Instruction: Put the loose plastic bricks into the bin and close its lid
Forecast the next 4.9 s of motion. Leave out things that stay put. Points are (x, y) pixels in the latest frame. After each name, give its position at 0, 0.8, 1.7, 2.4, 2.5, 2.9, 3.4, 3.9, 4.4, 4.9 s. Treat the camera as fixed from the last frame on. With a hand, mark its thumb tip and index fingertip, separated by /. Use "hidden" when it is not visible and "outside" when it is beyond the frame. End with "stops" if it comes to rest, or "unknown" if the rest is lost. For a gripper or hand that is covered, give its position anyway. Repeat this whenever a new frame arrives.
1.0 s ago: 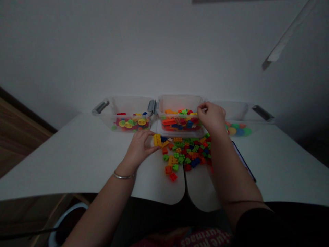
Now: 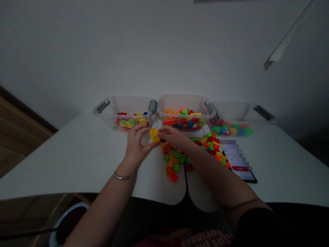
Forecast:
large yellow brick: (155, 135) (161, 123) (194, 108) (193, 112) (193, 112) (193, 112) (193, 112) (193, 112) (193, 112) hidden
small orange brick: hidden (156, 143) (156, 143) (155, 145) (155, 145) (158, 141) (158, 140) (161, 139) (193, 102) (193, 108)
left hand: (158, 141)/(150, 130) (155, 139)/(152, 131) (155, 144)/(158, 137) (155, 147)/(157, 143) (155, 147)/(157, 143) (158, 143)/(157, 135) (158, 141)/(155, 130) (157, 141)/(156, 130) (158, 145)/(161, 134) (160, 147)/(163, 138)
right hand: (156, 134)/(157, 134) (163, 129)/(165, 124) (198, 110)/(196, 108) (197, 106)/(195, 98) (195, 106)/(194, 94) (166, 126)/(162, 123) (161, 144)/(154, 140) (163, 140)/(158, 138) (193, 105)/(191, 101) (195, 109)/(192, 107)

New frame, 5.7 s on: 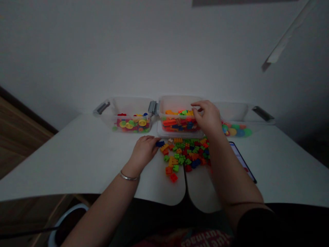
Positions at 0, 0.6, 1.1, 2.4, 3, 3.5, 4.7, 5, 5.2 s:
blue brick: (160, 144) (159, 137) (159, 135) (193, 108) (185, 114) stops
small yellow brick: (164, 147) (164, 147) (164, 147) (164, 147) (165, 146) (163, 147) (158, 137) (160, 137) (166, 129)
left hand: (157, 147)/(160, 139) (155, 139)/(155, 129) (156, 139)/(153, 126) (160, 148)/(165, 145) (161, 150)/(165, 150) (161, 150)/(162, 148) (156, 140)/(155, 135) (157, 141)/(156, 134) (158, 142)/(158, 136)
right hand: (193, 109)/(190, 107) (163, 131)/(160, 127) (162, 136)/(160, 132) (197, 108)/(196, 107) (193, 110)/(191, 112) (196, 102)/(191, 98) (161, 135)/(161, 136) (163, 135)/(163, 135) (168, 129)/(169, 128)

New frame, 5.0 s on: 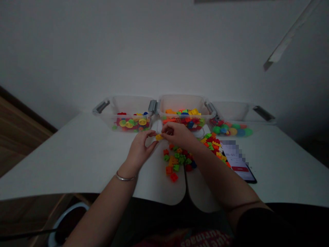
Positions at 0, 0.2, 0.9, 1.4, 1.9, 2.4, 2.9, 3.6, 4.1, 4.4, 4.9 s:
small yellow brick: (159, 137) (165, 130) (189, 106) (185, 112) hidden hidden hidden hidden hidden hidden hidden
pile of colorful plastic bricks: (186, 156) (186, 156) (186, 156) (186, 156) (186, 156) (186, 156) (192, 161) (191, 160) (191, 159) (190, 157) (190, 156)
left hand: (156, 140)/(155, 133) (157, 142)/(157, 136) (164, 155)/(168, 153) (162, 151)/(165, 150) (161, 149)/(165, 145) (171, 168)/(178, 153) (171, 163)/(178, 154) (175, 171)/(181, 160) (172, 163)/(177, 156) (170, 161)/(174, 154) (168, 161)/(172, 146)
right hand: (162, 135)/(162, 135) (167, 128)/(169, 128) (193, 108)/(193, 107) (190, 110)/(187, 111) (188, 110)/(186, 110) (206, 117)/(202, 114) (202, 162)/(207, 150) (182, 171)/(189, 153) (180, 172)/(183, 156) (179, 161)/(177, 156) (178, 161)/(179, 154)

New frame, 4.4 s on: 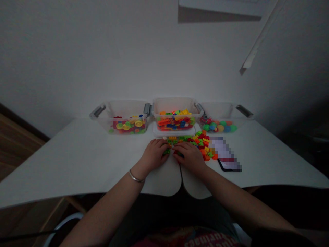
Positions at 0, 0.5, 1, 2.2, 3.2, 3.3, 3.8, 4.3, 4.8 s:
pile of colorful plastic bricks: (183, 146) (183, 146) (183, 146) (191, 146) (182, 147) stops
left hand: (167, 154)/(170, 148) (166, 155)/(168, 141) stops
right hand: (175, 153)/(172, 149) (174, 153)/(174, 147) (174, 160)/(172, 146) (165, 146)/(164, 141) (188, 140)/(195, 136) (190, 138)/(196, 133) (193, 137)/(198, 132) (192, 136)/(197, 133) (191, 135)/(196, 134)

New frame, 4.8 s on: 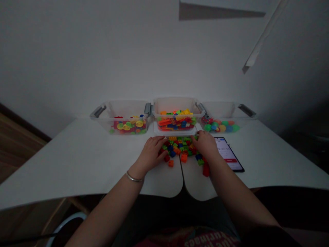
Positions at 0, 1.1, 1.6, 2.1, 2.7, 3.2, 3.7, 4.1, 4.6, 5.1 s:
left hand: (166, 151)/(169, 140) (166, 151)/(168, 140) (166, 152)/(168, 141) (170, 161)/(170, 142) (167, 155)/(168, 140) (171, 161)/(172, 152) (167, 154)/(168, 142) (163, 150)/(166, 139) stops
right hand: (192, 136)/(198, 134) (190, 146)/(195, 136) (195, 148)/(200, 139) (189, 148)/(194, 138) (181, 158)/(185, 145) (176, 156)/(178, 142) (175, 155)/(175, 142) (194, 142)/(199, 134) (195, 141)/(197, 134) (196, 140)/(194, 137)

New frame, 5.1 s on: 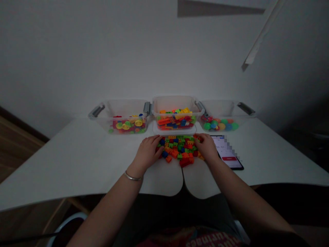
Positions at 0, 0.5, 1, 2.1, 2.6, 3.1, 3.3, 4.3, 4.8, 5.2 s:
small red brick: hidden hidden hidden hidden hidden (197, 138) (197, 137) (196, 135) (197, 128) (196, 100)
right hand: (196, 139)/(194, 135) (195, 137)/(191, 136) (186, 163)/(185, 150) (174, 152)/(173, 148) (194, 138)/(197, 132) (196, 139)/(194, 133) (196, 139)/(193, 134) (198, 133)/(196, 131) (200, 124)/(197, 125) (198, 97)/(199, 97)

